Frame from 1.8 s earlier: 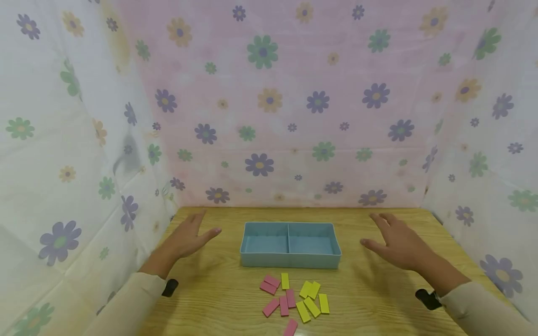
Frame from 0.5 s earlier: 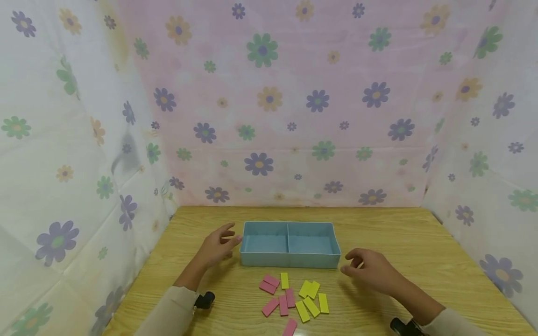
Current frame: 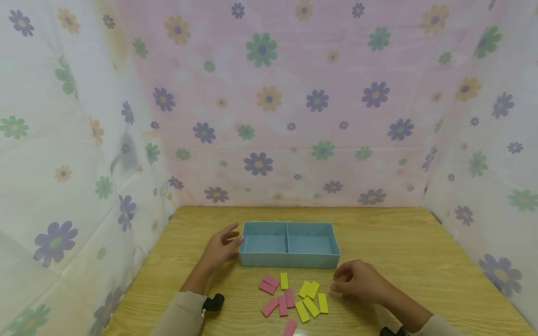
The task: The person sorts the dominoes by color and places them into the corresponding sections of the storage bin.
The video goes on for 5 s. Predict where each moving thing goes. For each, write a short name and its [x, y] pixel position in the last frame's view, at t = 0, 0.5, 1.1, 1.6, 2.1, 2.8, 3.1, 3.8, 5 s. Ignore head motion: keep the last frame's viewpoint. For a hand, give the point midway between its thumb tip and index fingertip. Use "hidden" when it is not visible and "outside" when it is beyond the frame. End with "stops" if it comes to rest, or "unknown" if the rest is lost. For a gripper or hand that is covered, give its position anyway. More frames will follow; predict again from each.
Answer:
yellow domino: [323, 303] [323, 303] [323, 304] [325, 301] [324, 301] [323, 297] [320, 289] [300, 258] [266, 237]
right hand: [338, 285] [333, 294] [328, 298] [328, 297] [327, 299] [326, 296] [325, 287] [304, 255] [272, 235]

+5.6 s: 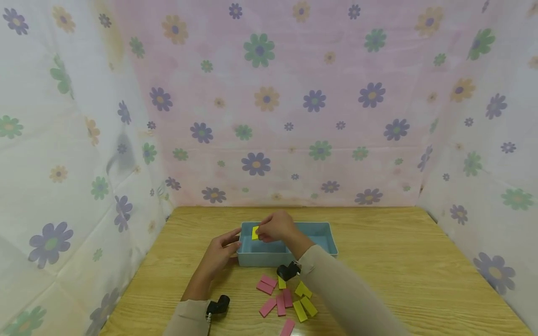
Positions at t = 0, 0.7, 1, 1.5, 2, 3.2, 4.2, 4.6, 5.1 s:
yellow domino: [256, 233] [249, 237] [248, 238] [246, 244] stops
right hand: [261, 232] [256, 236] [254, 238] [256, 239] [252, 234] [252, 225] [258, 224] [275, 230] [291, 243]

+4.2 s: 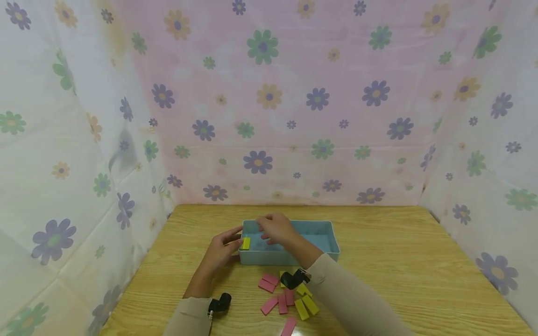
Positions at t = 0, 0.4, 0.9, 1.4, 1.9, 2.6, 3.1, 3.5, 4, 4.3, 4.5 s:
right hand: [260, 222] [277, 228] [293, 241] [308, 256] [316, 274] [324, 289] [321, 293] [317, 289] stops

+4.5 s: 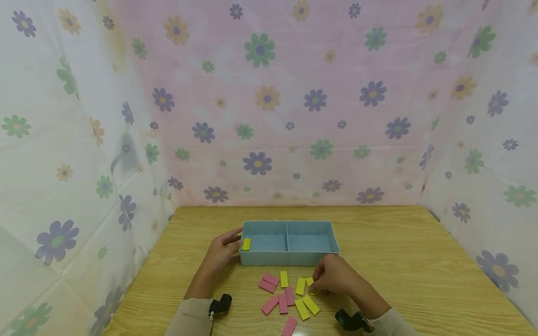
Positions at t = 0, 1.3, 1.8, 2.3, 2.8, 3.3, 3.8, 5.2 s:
yellow domino: [312, 286] [315, 285] [314, 284] [313, 277] [310, 266] [300, 251] [288, 240] [270, 236]
right hand: [317, 289] [317, 285] [318, 284] [316, 277] [315, 265] [305, 249] [293, 239] [275, 236]

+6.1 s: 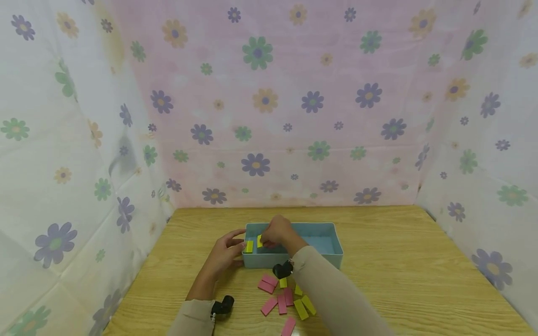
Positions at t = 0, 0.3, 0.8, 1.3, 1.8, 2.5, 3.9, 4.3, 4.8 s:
right hand: [266, 242] [265, 242] [266, 242] [263, 240] [261, 238] [260, 239] [286, 248] [299, 255] [305, 268]

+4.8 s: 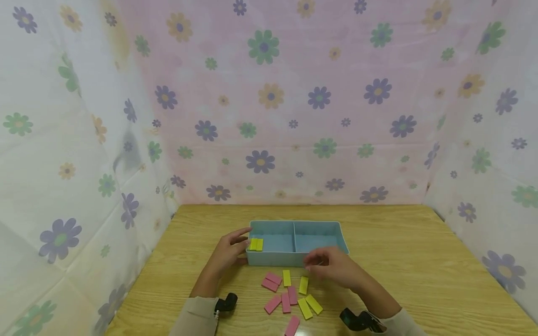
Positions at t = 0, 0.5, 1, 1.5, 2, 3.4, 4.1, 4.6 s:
yellow domino: [314, 304] [314, 304] [314, 304] [315, 303] [320, 298] [322, 295] [322, 290] [318, 280]
right hand: [310, 267] [316, 287] [318, 299] [321, 299] [325, 295] [323, 294] [321, 290] [321, 279]

